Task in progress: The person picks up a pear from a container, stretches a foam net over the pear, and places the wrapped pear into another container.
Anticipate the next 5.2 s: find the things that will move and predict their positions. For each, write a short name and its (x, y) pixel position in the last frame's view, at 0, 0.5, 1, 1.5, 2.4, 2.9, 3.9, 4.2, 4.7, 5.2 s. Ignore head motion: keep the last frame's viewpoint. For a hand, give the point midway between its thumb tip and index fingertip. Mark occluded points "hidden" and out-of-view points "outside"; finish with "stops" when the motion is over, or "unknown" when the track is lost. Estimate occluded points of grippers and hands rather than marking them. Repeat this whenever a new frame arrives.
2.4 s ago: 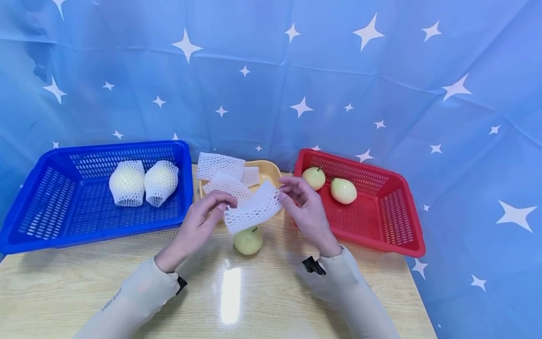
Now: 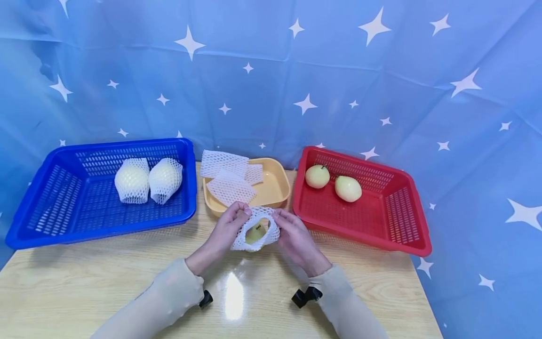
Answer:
white foam net sleeve: (255, 231) (253, 233) (252, 234) (252, 239) stops
left hand: (257, 213) (251, 216) (248, 218) (250, 224) (244, 228) (243, 234) (243, 235) (243, 235) (257, 235) (259, 240)
right hand: (277, 216) (271, 219) (270, 220) (269, 225) (272, 227) (273, 231) (275, 239) (276, 229) (264, 238) (263, 245)

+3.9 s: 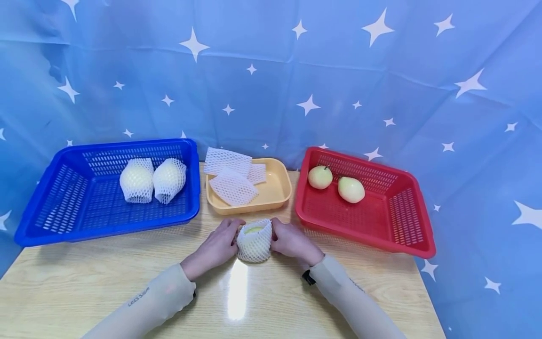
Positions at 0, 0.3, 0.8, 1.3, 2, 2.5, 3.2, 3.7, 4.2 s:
pale yellow-green pear: (254, 243) (254, 242) (254, 240) (255, 241) (249, 226) (254, 226) (257, 213) (267, 215) (274, 211)
white foam net sleeve: (254, 242) (254, 241) (254, 239) (255, 240) (249, 225) (253, 224) (257, 214) (267, 215) (274, 212)
left hand: (246, 235) (246, 235) (260, 235) (262, 240) (253, 215) (258, 214) (261, 211) (266, 214) (263, 220)
right hand: (277, 239) (278, 229) (266, 238) (265, 245) (272, 231) (276, 229) (280, 230) (285, 206) (287, 202)

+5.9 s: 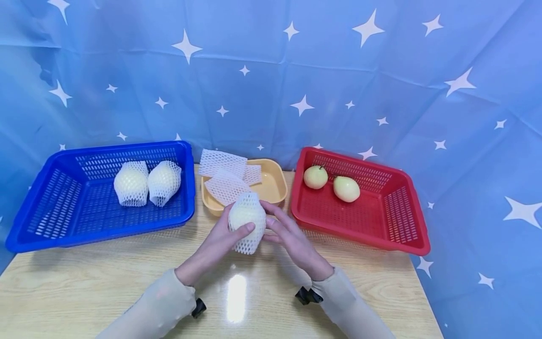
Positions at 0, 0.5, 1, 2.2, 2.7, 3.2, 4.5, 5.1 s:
pale yellow-green pear: (247, 220) (195, 210) (135, 199) hidden hidden (87, 198) stops
white foam net sleeve: (247, 222) (195, 213) (136, 202) hidden hidden (87, 199) stops
left hand: (252, 211) (200, 204) (141, 194) unknown
right hand: (269, 209) (239, 211) (187, 229) (190, 233) (190, 232) (228, 221) (333, 209) (342, 204)

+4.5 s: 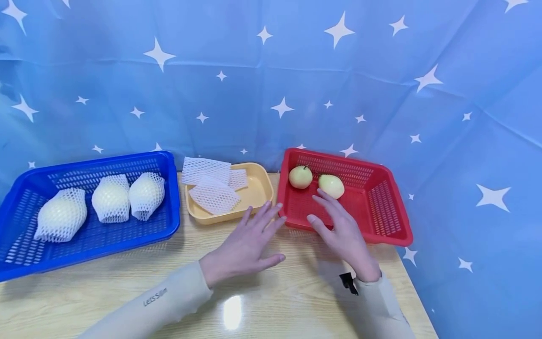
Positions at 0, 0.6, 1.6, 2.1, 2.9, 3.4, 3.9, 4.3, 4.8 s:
pale yellow-green pear: (331, 186) (331, 186) (331, 186) (331, 187) (336, 183) (342, 181) (341, 188) (326, 199) (286, 220)
right hand: (317, 207) (326, 201) (332, 177) (328, 180) (336, 183) (343, 184) (342, 186) (329, 194) (286, 218)

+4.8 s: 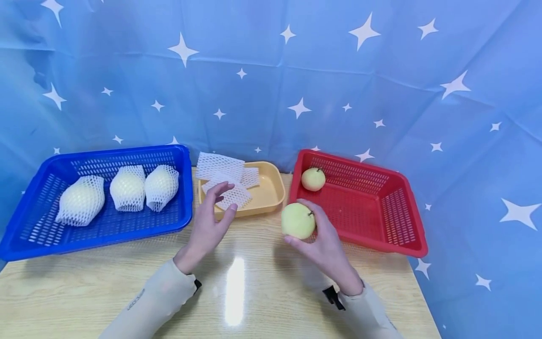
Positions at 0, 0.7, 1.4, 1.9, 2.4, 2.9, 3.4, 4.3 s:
pale yellow-green pear: (298, 221) (262, 233) (246, 240) stops
white foam net sleeve: (220, 167) (220, 167) (220, 167) (220, 167) (220, 167) (220, 167) (224, 168) (226, 156)
left hand: (239, 194) (231, 195) (231, 200) (229, 188) (225, 161) (224, 158) (217, 160) (215, 150)
right hand: (298, 219) (263, 233) (250, 240) (249, 241) (253, 242) (263, 242) unknown

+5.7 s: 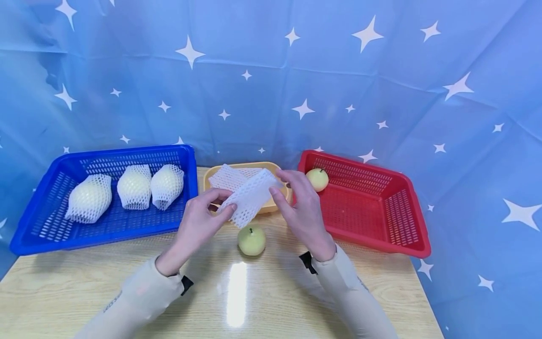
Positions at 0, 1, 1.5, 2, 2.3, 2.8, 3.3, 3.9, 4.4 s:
white foam net sleeve: (252, 196) (242, 198) (243, 234) (270, 236) (258, 234) (254, 220) (257, 230) (253, 235) (251, 237)
left hand: (241, 202) (228, 184) (255, 196) (261, 211) (254, 211) (244, 194) (247, 206) (247, 222) (243, 227)
right hand: (279, 182) (276, 199) (269, 208) (273, 207) (283, 206) (284, 207) (267, 218) (268, 224) (267, 224)

